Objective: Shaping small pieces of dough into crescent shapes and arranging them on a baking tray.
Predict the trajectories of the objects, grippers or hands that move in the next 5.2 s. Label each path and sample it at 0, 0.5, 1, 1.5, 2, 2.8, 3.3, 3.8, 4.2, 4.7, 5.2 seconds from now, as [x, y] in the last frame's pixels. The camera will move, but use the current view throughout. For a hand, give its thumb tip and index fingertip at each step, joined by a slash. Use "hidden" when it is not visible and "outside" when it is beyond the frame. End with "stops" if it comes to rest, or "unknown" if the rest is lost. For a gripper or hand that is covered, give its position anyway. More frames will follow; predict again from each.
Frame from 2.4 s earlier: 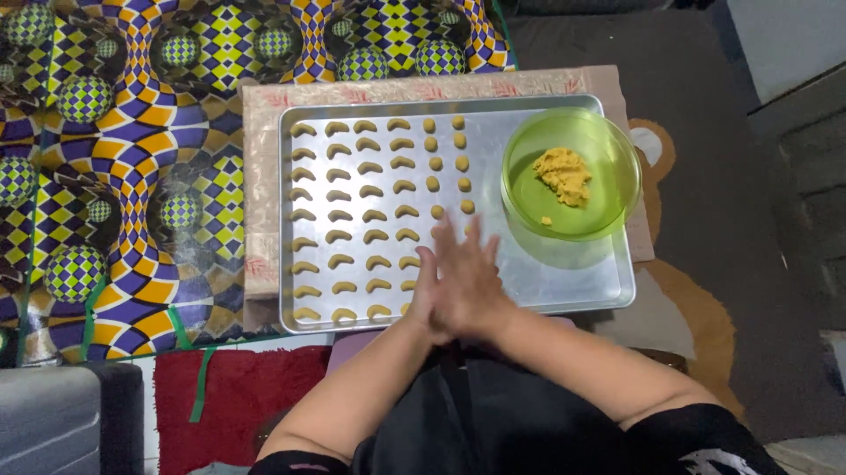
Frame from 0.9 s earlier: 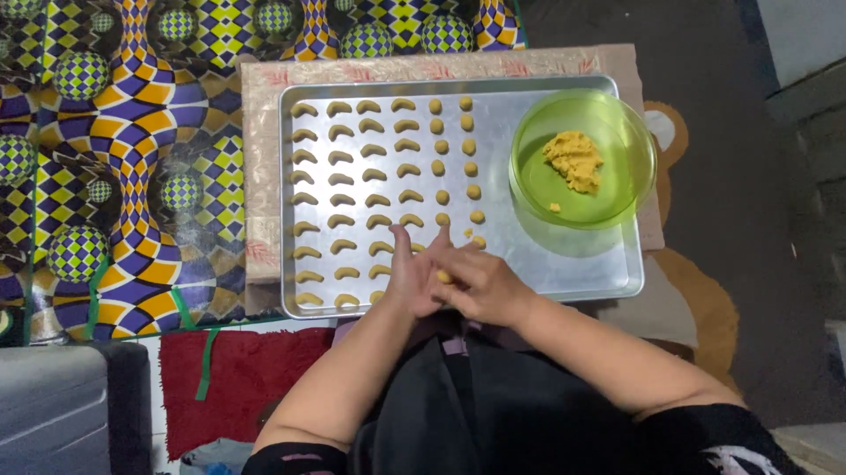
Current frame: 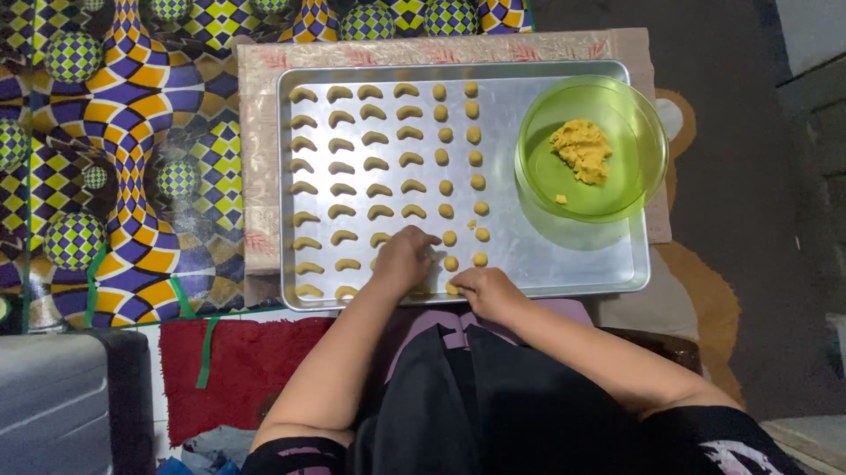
flattened chunk of yellow dough: hidden hidden hidden hidden [576, 187] [527, 244] [539, 259] [540, 260] [540, 261] [541, 262] [531, 268]
small yellow dough ball: hidden hidden hidden hidden hidden hidden hidden [539, 260] [490, 259] [460, 253] [463, 258]
left hand: [430, 261]/[438, 245] [443, 268]/[450, 254] [451, 249]/[450, 231] [542, 222]/[535, 193] [550, 214]/[535, 202] [524, 248]/[517, 236] [538, 267]/[533, 257] [522, 225]/[519, 234] [484, 226]/[501, 225] [424, 203]/[482, 208] [423, 207]/[485, 211]
right hand: [460, 287]/[452, 285] [473, 263]/[481, 253] [471, 237]/[473, 241] [571, 191]/[593, 178] [588, 181]/[593, 170] [526, 262]/[529, 229] [554, 256]/[555, 248] [551, 265]/[542, 243] [502, 254]/[502, 247] [542, 216]/[546, 210] [538, 261]/[534, 259]

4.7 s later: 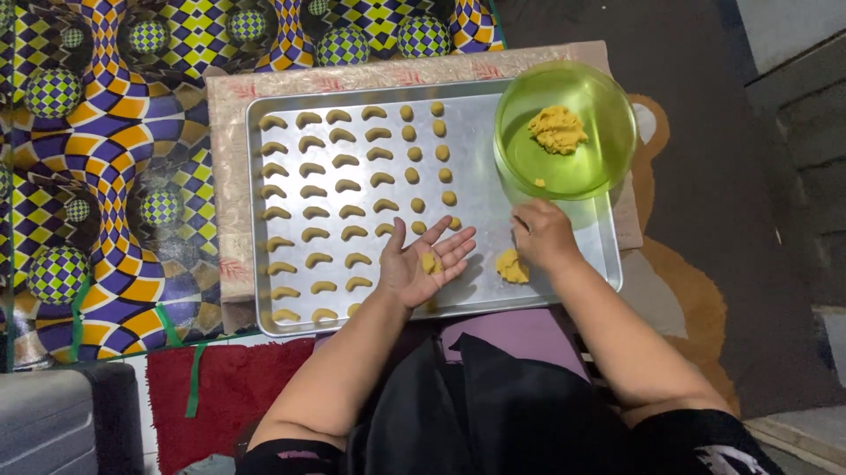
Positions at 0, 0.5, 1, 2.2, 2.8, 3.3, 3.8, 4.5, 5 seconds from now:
small yellow dough ball: [430, 263] [433, 267] [433, 280] hidden [431, 283] [432, 288] [433, 294] [436, 293] hidden
left hand: [390, 214]/[448, 216] [390, 218]/[452, 219] [444, 260]/[448, 220] [386, 237]/[461, 245] [367, 222]/[458, 222] [401, 236]/[456, 231] [369, 236]/[461, 241] [368, 242]/[465, 248] [373, 244]/[453, 236]
right hand: [510, 221]/[514, 214] [511, 265]/[507, 264] [504, 262]/[496, 255] [434, 262]/[445, 201] [417, 284]/[436, 220] [373, 351]/[419, 228] [414, 298]/[435, 218] [427, 290]/[444, 214] [397, 315]/[397, 243]

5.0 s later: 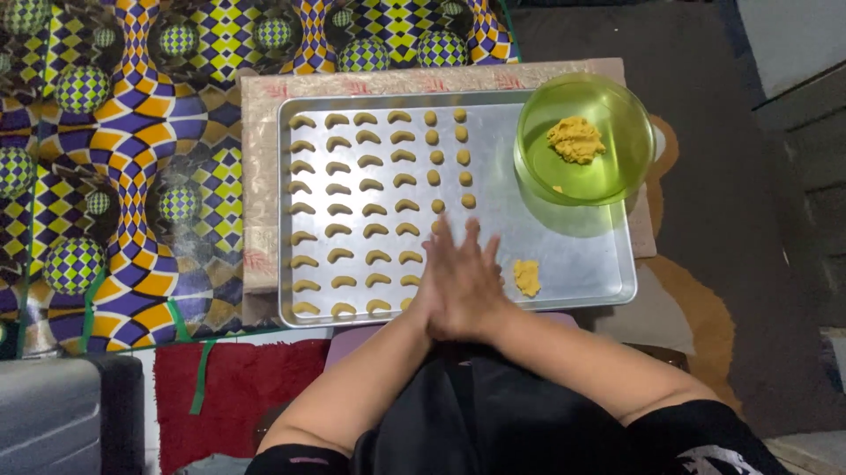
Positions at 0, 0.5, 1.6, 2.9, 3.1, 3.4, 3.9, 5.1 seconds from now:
small yellow dough ball: hidden hidden [462, 290] [453, 307] hidden hidden hidden hidden
left hand: [406, 235]/[482, 232] [393, 236]/[464, 232] [409, 244]/[489, 257] [401, 237]/[476, 236] [426, 247]/[493, 258] [427, 224]/[479, 254] [429, 299]/[450, 256] [410, 230]/[471, 245]
right hand: [422, 307]/[428, 236] [427, 341]/[427, 254] [439, 298]/[457, 226] [437, 326]/[437, 246] [435, 302]/[443, 232] [443, 289]/[463, 218] [444, 295]/[453, 235] [441, 283]/[465, 212]

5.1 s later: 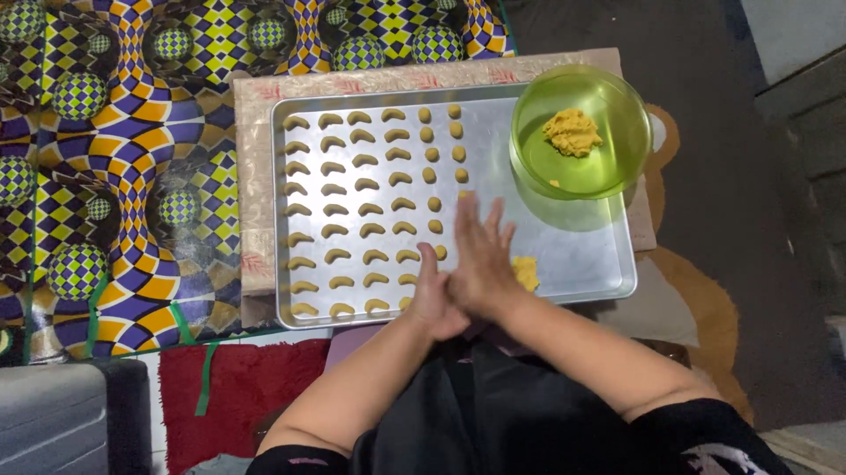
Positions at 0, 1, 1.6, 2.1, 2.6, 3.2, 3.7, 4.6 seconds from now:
left hand: [402, 232]/[464, 246] [411, 240]/[490, 251] [410, 238]/[476, 235] [395, 235]/[478, 239] [417, 247]/[481, 251] [412, 243]/[492, 251] [416, 247]/[493, 252] [402, 247]/[407, 243]
right hand: [435, 285]/[458, 213] [453, 295]/[461, 226] [424, 343]/[426, 259] [457, 275]/[469, 203] [432, 312]/[439, 237] [450, 292]/[463, 222] [437, 290]/[454, 221] [480, 305]/[482, 292]

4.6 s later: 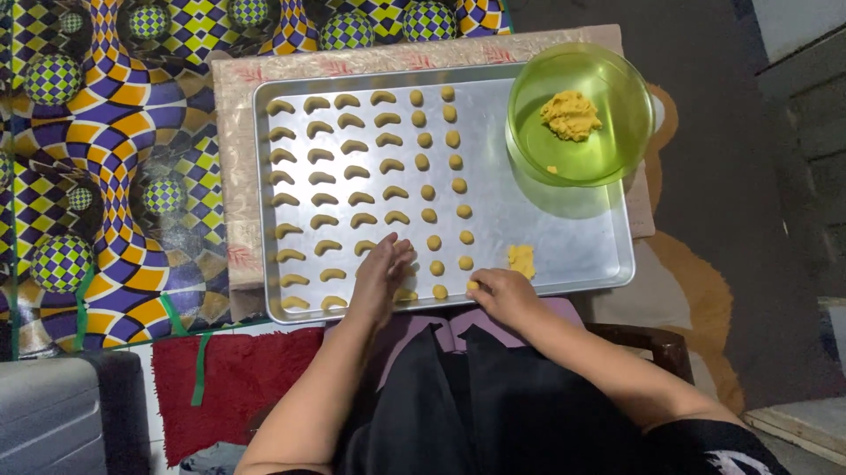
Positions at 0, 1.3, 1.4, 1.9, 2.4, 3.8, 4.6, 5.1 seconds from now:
small yellow dough piece: [416, 98] [416, 98] [416, 98] [416, 98] hidden [433, 305] hidden hidden
left hand: [388, 238]/[394, 234] [410, 245]/[408, 240] [409, 241]/[407, 236] [415, 213]/[412, 210] [374, 177]/[403, 178] [380, 233]/[455, 230] [380, 244]/[448, 245] [372, 241]/[459, 229]
right hand: [470, 294]/[472, 281] [461, 254]/[473, 234] [463, 245]/[472, 228] [426, 124]/[437, 116] [399, 187]/[407, 178] [410, 308]/[431, 226] [403, 322]/[421, 244] [431, 283]/[433, 223]

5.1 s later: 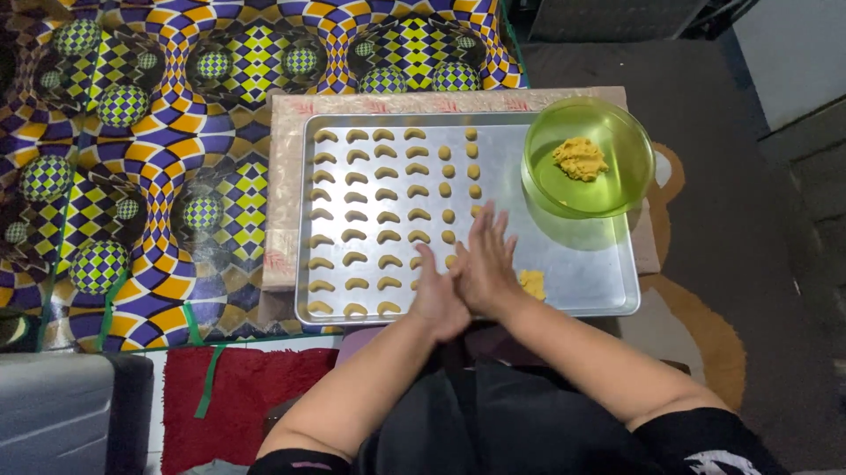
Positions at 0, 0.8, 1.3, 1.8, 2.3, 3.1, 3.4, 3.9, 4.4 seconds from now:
left hand: [404, 236]/[481, 235] [409, 240]/[472, 241] [405, 238]/[475, 234] [413, 263]/[460, 225] [400, 237]/[465, 238] [416, 243]/[480, 237] [403, 246]/[459, 223] [410, 269]/[468, 210] [403, 253]/[461, 225]
right hand: [452, 286]/[457, 230] [420, 325]/[446, 239] [434, 304]/[462, 228] [423, 331]/[442, 242] [433, 327]/[449, 239] [449, 265]/[479, 202] [458, 270]/[467, 210] [432, 329]/[461, 231] [451, 258]/[493, 198]

